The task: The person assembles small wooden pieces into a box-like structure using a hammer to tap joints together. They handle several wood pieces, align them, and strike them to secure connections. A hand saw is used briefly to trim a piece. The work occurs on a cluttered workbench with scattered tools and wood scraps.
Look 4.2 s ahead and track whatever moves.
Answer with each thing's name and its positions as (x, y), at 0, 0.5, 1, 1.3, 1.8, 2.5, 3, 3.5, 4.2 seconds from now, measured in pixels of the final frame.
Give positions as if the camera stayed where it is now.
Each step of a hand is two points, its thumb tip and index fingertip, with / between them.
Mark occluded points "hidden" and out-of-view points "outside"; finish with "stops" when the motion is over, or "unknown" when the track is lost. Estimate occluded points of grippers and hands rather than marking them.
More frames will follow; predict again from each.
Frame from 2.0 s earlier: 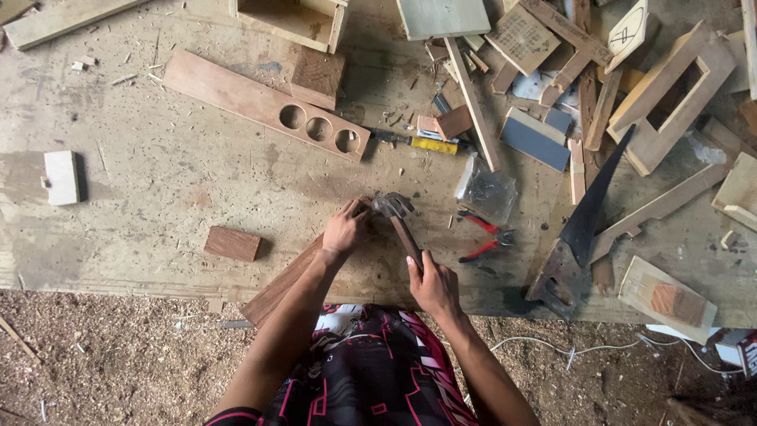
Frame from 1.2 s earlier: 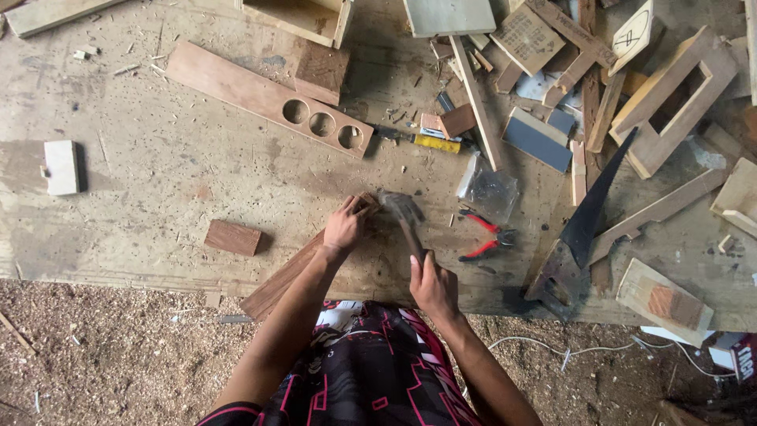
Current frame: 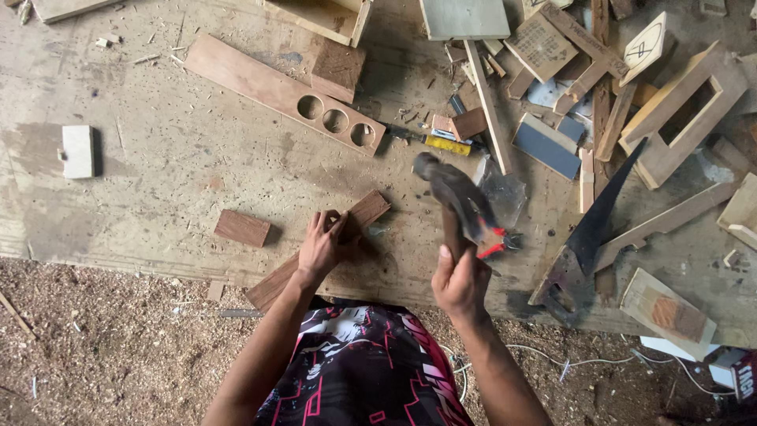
claw hammer: (453, 219) (435, 219) (425, 230) (434, 229) (422, 220) (419, 211) (430, 225) (432, 213) (455, 214)
long reddish-brown plank with end piece: (319, 250) (319, 249) (319, 250) (320, 247) (314, 245) (312, 242) (290, 223) (288, 216) (365, 199)
left hand: (359, 240)/(346, 211) (356, 236)/(344, 208) (360, 239)/(342, 204) (357, 235)/(339, 205) (350, 226)/(333, 196) (350, 225)/(329, 198) (304, 218)/(291, 196) (288, 200)/(297, 172) (351, 198)/(375, 184)
right hand: (443, 254)/(446, 251) (434, 253)/(441, 259) (422, 255)/(430, 258) (433, 254)/(440, 258) (422, 249)/(430, 252) (418, 238)/(427, 242) (431, 252)/(439, 256) (437, 235)/(445, 236) (408, 220)/(438, 183)

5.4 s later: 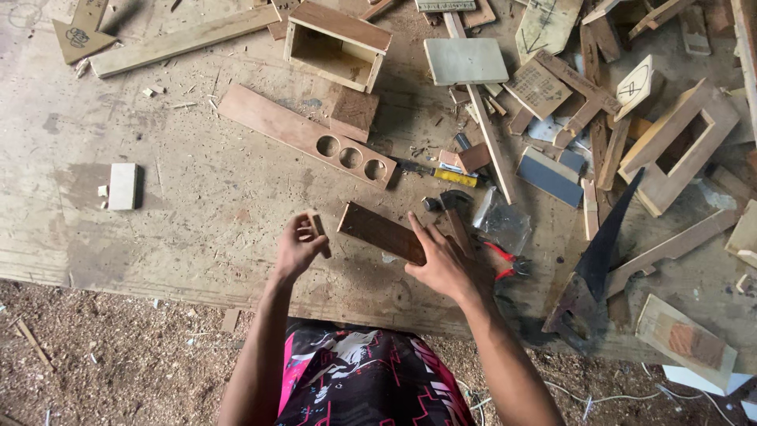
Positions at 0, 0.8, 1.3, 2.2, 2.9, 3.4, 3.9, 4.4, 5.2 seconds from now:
claw hammer: (461, 233) (461, 233) (461, 233) (462, 231) (470, 222) (429, 205) (334, 236) stops
long reddish-brown plank with end piece: (408, 243) (385, 240) (381, 240) (386, 239) (386, 240) (373, 239) stops
small reddish-brown wood block: (321, 234) (298, 231) (291, 232) (295, 229) (294, 231) (277, 230) (272, 237) stops
left hand: (326, 239)/(308, 216) (305, 249)/(309, 214) (303, 249)/(308, 214) (309, 251)/(308, 217) (310, 250)/(306, 217) (304, 247)/(304, 218) (299, 250)/(297, 211) stops
right hand: (405, 270)/(413, 211) (375, 259)/(367, 208) (374, 259)/(366, 209) (492, 261)/(505, 245) (478, 259)/(494, 242) (438, 241)/(466, 227) (351, 256)/(371, 218) stops

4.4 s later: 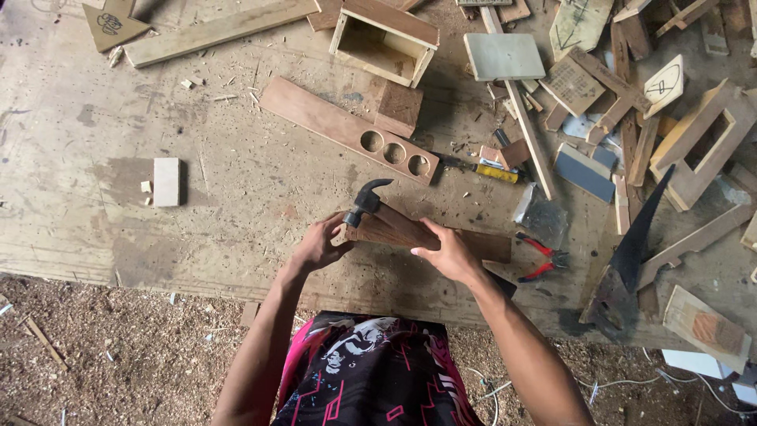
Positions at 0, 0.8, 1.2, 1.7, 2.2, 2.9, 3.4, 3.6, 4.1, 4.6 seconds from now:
claw hammer: (409, 230) (409, 230) (411, 229) (412, 224) (406, 237) (417, 226) (416, 225) (416, 232) (399, 242) (402, 241)
right hand: (413, 253)/(425, 217) (413, 252)/(425, 216) (413, 250)/(430, 220) (426, 259)/(431, 252) (415, 270)/(423, 272) (423, 262)/(428, 263) (425, 264)/(431, 264) (422, 271)/(427, 271) (411, 271)/(420, 267) (412, 275)/(417, 272)

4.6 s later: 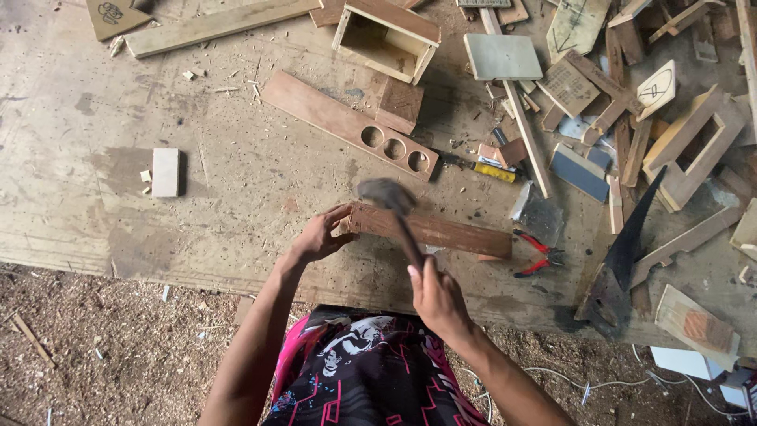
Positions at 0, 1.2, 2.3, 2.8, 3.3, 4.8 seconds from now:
claw hammer: (405, 234) (409, 240) (390, 209) (392, 203) (397, 205) (403, 254)
right hand: (414, 268)/(419, 265) (415, 271)/(430, 248) (397, 236)/(409, 218) (397, 233)/(409, 206) (398, 231)/(417, 214) (417, 280)/(424, 274)

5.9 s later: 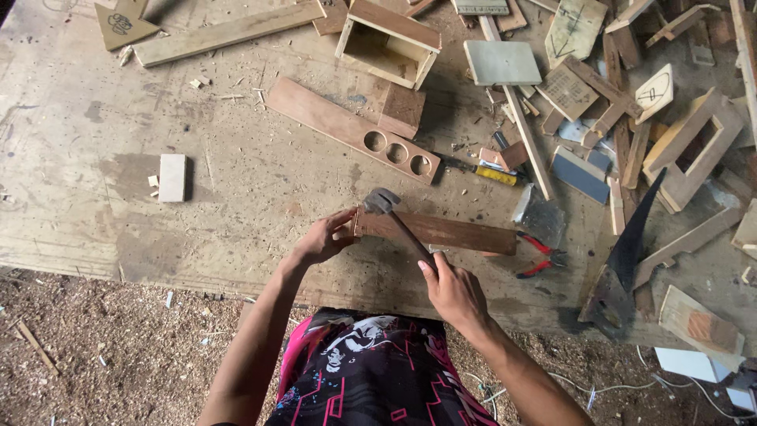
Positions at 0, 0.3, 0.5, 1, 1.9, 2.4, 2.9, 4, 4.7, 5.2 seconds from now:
claw hammer: (409, 237) (411, 234) (407, 237) (406, 235) (451, 223) (454, 211) (411, 231) (414, 243) (432, 235) (412, 253)
right hand: (424, 266)/(428, 268) (422, 266)/(428, 272) (418, 267)/(425, 273) (420, 267)/(425, 274) (438, 267)/(441, 269) (453, 262)/(452, 265) (420, 270)/(425, 277) (429, 286)/(433, 293) (441, 275)/(443, 281) (423, 280)/(432, 286)

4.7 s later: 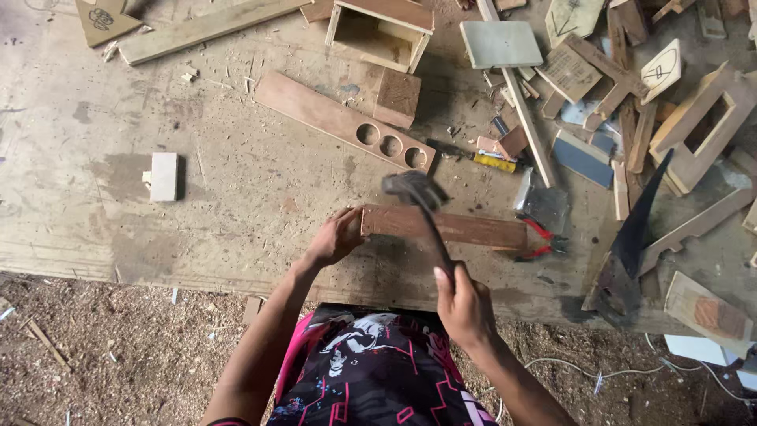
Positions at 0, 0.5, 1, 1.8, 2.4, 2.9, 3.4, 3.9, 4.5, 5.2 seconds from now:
claw hammer: (431, 230) (410, 247) (455, 246) (453, 265) (453, 257) (454, 260) (461, 271) stops
long reddish-brown plank with end piece: (444, 227) (445, 225) (423, 192) (421, 196) (421, 196) (421, 196) (421, 196) (421, 196) (388, 208) (405, 178)
small reddish-brown wood block: (362, 222) (363, 221) (359, 219) (362, 213) (362, 213) (362, 213) (362, 213) (362, 213) (346, 230) (378, 199)
light plank with three round holes: (344, 122) (344, 122) (344, 122) (344, 122) (344, 122) (343, 125) (555, 95) (573, 135) (552, 152) (553, 168)
left hand: (367, 239)/(358, 202) (369, 238)/(361, 206) (362, 227)/(350, 234) (362, 227)/(350, 202) (400, 175)/(402, 158) (395, 171)/(408, 135) (560, 141)/(570, 48) (602, 181)/(596, 98) (398, 217)/(387, 185) (409, 182)/(412, 160)
right hand: (440, 272)/(442, 277) (423, 275)/(432, 280) (457, 277)/(457, 289) (479, 283)/(490, 287) (497, 248)/(499, 249) (501, 256)/(508, 264) (504, 213)/(509, 198) (486, 193)/(488, 194) (522, 202)/(515, 207) (531, 207)/(527, 216)

